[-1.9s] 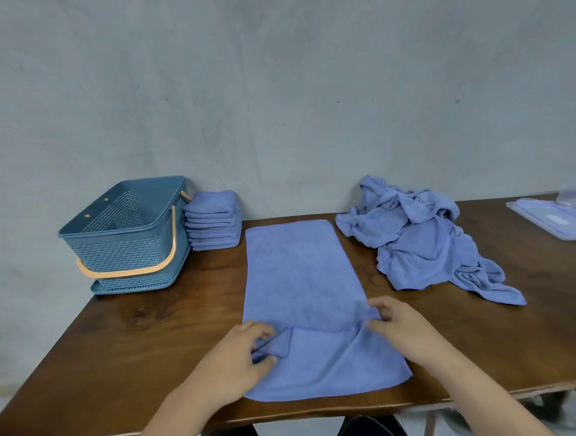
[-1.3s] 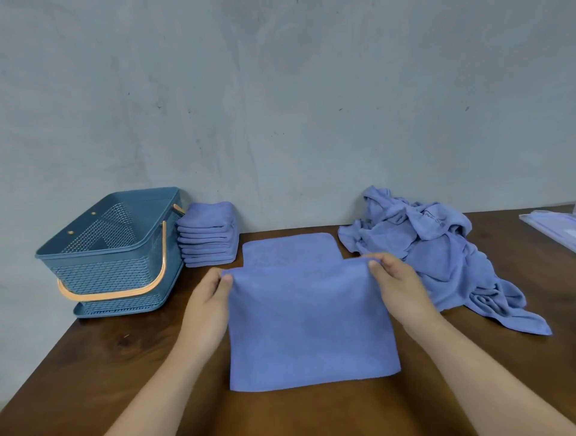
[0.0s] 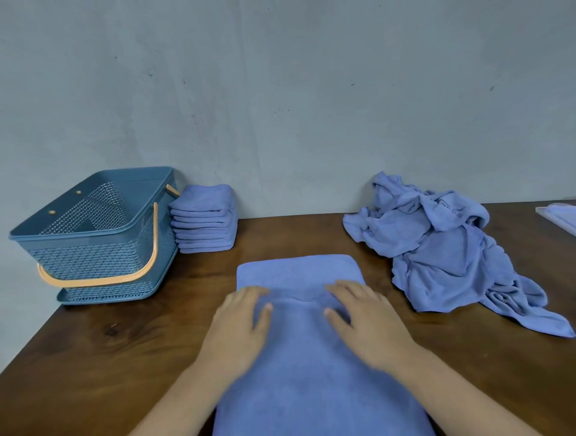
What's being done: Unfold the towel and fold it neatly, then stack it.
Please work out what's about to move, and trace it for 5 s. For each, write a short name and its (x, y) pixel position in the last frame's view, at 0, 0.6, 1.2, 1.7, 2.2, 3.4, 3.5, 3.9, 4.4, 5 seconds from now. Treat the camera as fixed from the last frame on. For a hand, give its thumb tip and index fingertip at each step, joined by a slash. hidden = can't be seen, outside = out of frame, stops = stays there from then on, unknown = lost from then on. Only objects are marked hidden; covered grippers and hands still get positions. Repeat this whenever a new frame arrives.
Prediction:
blue microfiber towel: (311, 346) (310, 327) (309, 318) (309, 316) (308, 311) (308, 318) (307, 316) (308, 316) (311, 321) (314, 322)
left hand: (268, 304)/(269, 290) (261, 278)/(259, 264) (258, 294)/(259, 291) (248, 261)/(241, 247) (252, 279)/(258, 267) (291, 298)/(296, 274) (288, 288)/(288, 267) (304, 267)/(309, 250) (278, 290)/(278, 270) (305, 332)/(300, 297)
right hand: (328, 307)/(326, 283) (334, 268)/(336, 254) (353, 293)/(354, 289) (347, 259)/(346, 249) (357, 267)/(346, 253) (315, 292)/(308, 269) (312, 293)/(308, 266) (319, 287)/(316, 261) (321, 286)/(319, 259) (316, 309)/(311, 274)

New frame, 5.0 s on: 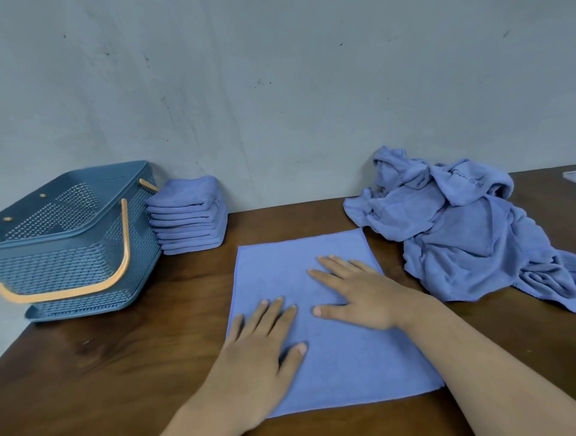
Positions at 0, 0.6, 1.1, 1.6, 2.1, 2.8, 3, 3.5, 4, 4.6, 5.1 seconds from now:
blue microfiber towel: (315, 324) (312, 323) (314, 327) (315, 319) (318, 316) (324, 314) (324, 324) (320, 290) (318, 279) stops
left hand: (304, 337)/(296, 295) (300, 358)/(284, 307) (338, 424)/(326, 416) (327, 398)/(322, 405) (267, 399)/(276, 385) (225, 386)/(245, 369) (227, 393)/(247, 380) (230, 277)/(235, 296) (255, 269)/(266, 262) (252, 267)/(254, 241) (257, 264)/(246, 245)
right hand: (317, 308)/(310, 267) (358, 372)/(355, 310) (369, 391)/(354, 344) (373, 395)/(362, 392) (423, 382)/(399, 361) (434, 377)/(426, 364) (432, 389)/(426, 372) (405, 260)/(396, 274) (369, 254)/(359, 245) (362, 253)/(364, 230) (323, 280)/(329, 244)

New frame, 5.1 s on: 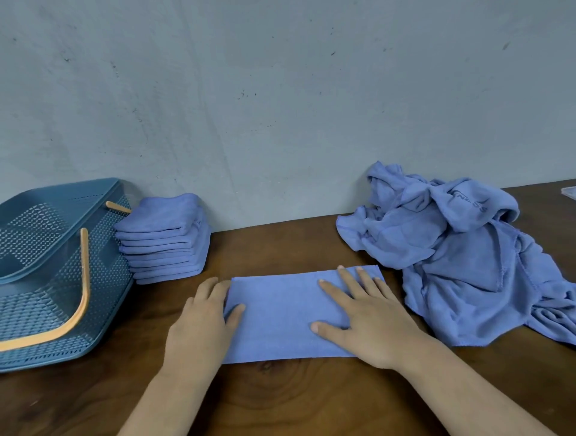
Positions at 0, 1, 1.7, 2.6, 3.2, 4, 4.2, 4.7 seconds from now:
blue microfiber towel: (304, 315) (301, 334) (310, 331) (314, 342) (310, 345) (307, 340) (302, 343) (296, 346)
left hand: (240, 299)/(228, 276) (295, 343)/(273, 290) (328, 328)/(309, 282) (338, 353)/(315, 291) (337, 357)/(324, 298) (328, 332)/(330, 294) (353, 353)/(352, 308) (244, 357)/(251, 316)
right hand: (315, 321)/(322, 274) (310, 359)/(316, 292) (350, 293)/(342, 274) (364, 291)/(366, 264) (362, 280)/(372, 290) (352, 280)/(369, 274) (358, 315)/(356, 270) (362, 304)/(352, 298)

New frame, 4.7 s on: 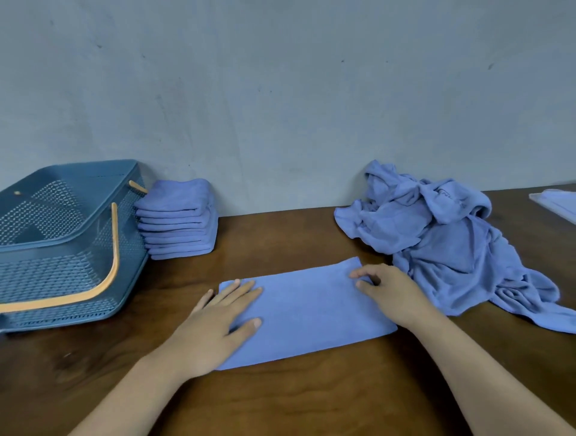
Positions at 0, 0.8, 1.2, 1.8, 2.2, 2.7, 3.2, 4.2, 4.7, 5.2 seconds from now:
blue microfiber towel: (301, 313) (251, 322) (251, 318) (254, 320) (248, 322) (249, 323) (259, 318) (241, 299) (178, 266) (116, 155)
left hand: (259, 319)/(263, 287) (202, 284)/(214, 274) (212, 295)/(214, 276) (219, 290)/(222, 275) (220, 307)/(223, 288) (249, 320)/(237, 279) (206, 283)/(206, 267) (213, 276)/(205, 257) (147, 245)/(135, 229) (125, 250)/(122, 236)
right hand: (357, 281)/(349, 276) (278, 280)/(264, 268) (243, 316)/(239, 274) (276, 291)/(263, 281) (240, 348)/(236, 293) (247, 318)/(245, 285) (280, 277)/(287, 288) (275, 265)/(273, 266) (206, 243)/(193, 227) (147, 129)/(138, 104)

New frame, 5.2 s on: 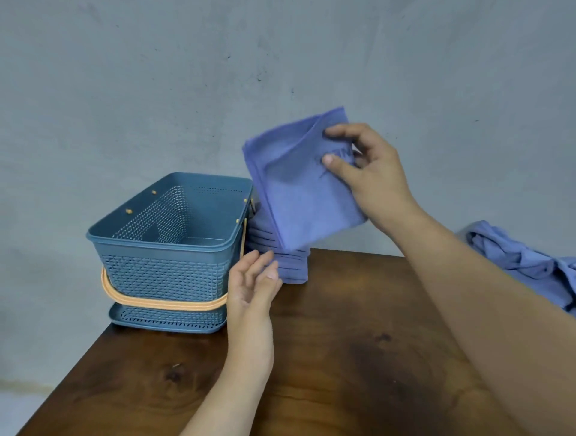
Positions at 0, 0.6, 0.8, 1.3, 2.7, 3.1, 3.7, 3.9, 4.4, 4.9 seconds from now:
blue microfiber towel: (304, 180) (279, 214) stops
blue microfiber towel: (508, 298) (508, 298) (508, 298) (508, 298) (475, 313) (451, 335) (446, 423) (440, 423) (441, 398) (432, 402)
left hand: (273, 271)/(259, 254) (292, 286)/(283, 265) (303, 288)/(290, 267) (337, 316)/(331, 295) (410, 278)/(406, 291) (444, 380)/(447, 360) (410, 350)/(401, 320) (411, 357)/(406, 355) (376, 319)/(378, 326) (378, 340)/(371, 325)
right hand: (325, 160)/(328, 137) (290, 213)/(293, 204) (288, 213)/(293, 203) (401, 310)/(398, 291) (543, 315)/(548, 296) (453, 341)/(434, 313) (442, 342)/(448, 343) (432, 356)/(450, 346) (453, 336)/(458, 335) (443, 351)/(434, 325)

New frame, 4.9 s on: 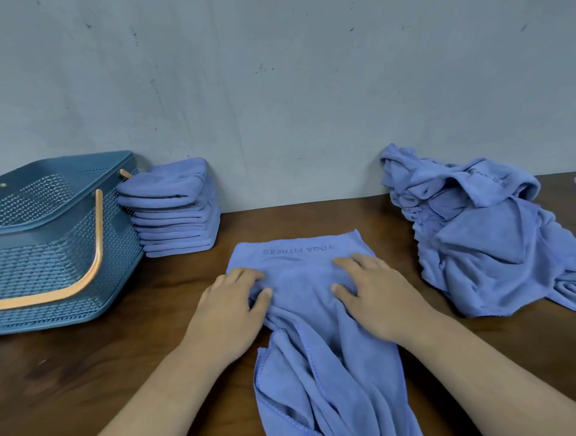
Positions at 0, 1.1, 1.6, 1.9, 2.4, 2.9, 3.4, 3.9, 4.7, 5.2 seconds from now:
blue microfiber towel: (324, 333) (296, 319) (296, 320) (298, 303) (295, 293) (310, 320) (315, 310) (308, 308) (305, 310) (313, 320)
left hand: (267, 286)/(266, 273) (287, 337)/(298, 321) (280, 311)/(287, 303) (266, 290)/(272, 292) (260, 326)/(285, 314) (237, 276)/(241, 291) (260, 291)/(261, 268) (245, 286)/(233, 296) (212, 283)/(205, 275) (250, 331)/(252, 323)
right hand: (339, 281)/(335, 258) (330, 318)/(313, 321) (342, 360)/(322, 333) (350, 309)/(346, 303) (316, 345)/(303, 323) (377, 284)/(370, 292) (346, 277)/(340, 257) (319, 341)/(318, 321) (337, 274)/(350, 283) (334, 288)/(349, 301)

